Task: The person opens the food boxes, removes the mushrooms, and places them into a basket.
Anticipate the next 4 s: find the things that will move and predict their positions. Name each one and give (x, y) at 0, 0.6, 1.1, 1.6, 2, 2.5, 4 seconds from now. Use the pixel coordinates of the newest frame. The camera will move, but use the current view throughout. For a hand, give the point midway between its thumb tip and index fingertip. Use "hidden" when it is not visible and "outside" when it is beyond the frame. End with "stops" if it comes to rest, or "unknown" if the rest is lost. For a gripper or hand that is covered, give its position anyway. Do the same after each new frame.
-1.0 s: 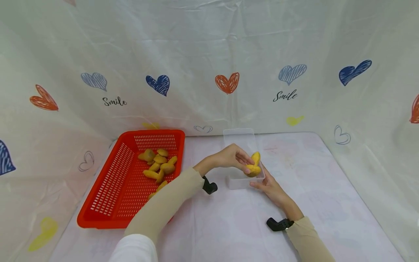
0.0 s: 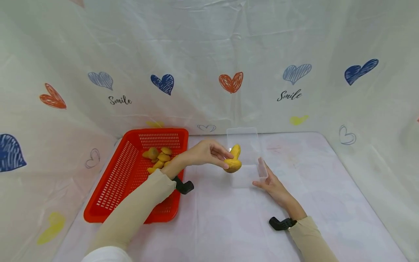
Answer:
yellow mushroom with brown cap: (233, 160) (207, 153) (185, 152) (162, 156) (150, 164) (144, 170) (144, 180)
left hand: (228, 164) (201, 156) (179, 155) (155, 160) (143, 168) (138, 174) (139, 182)

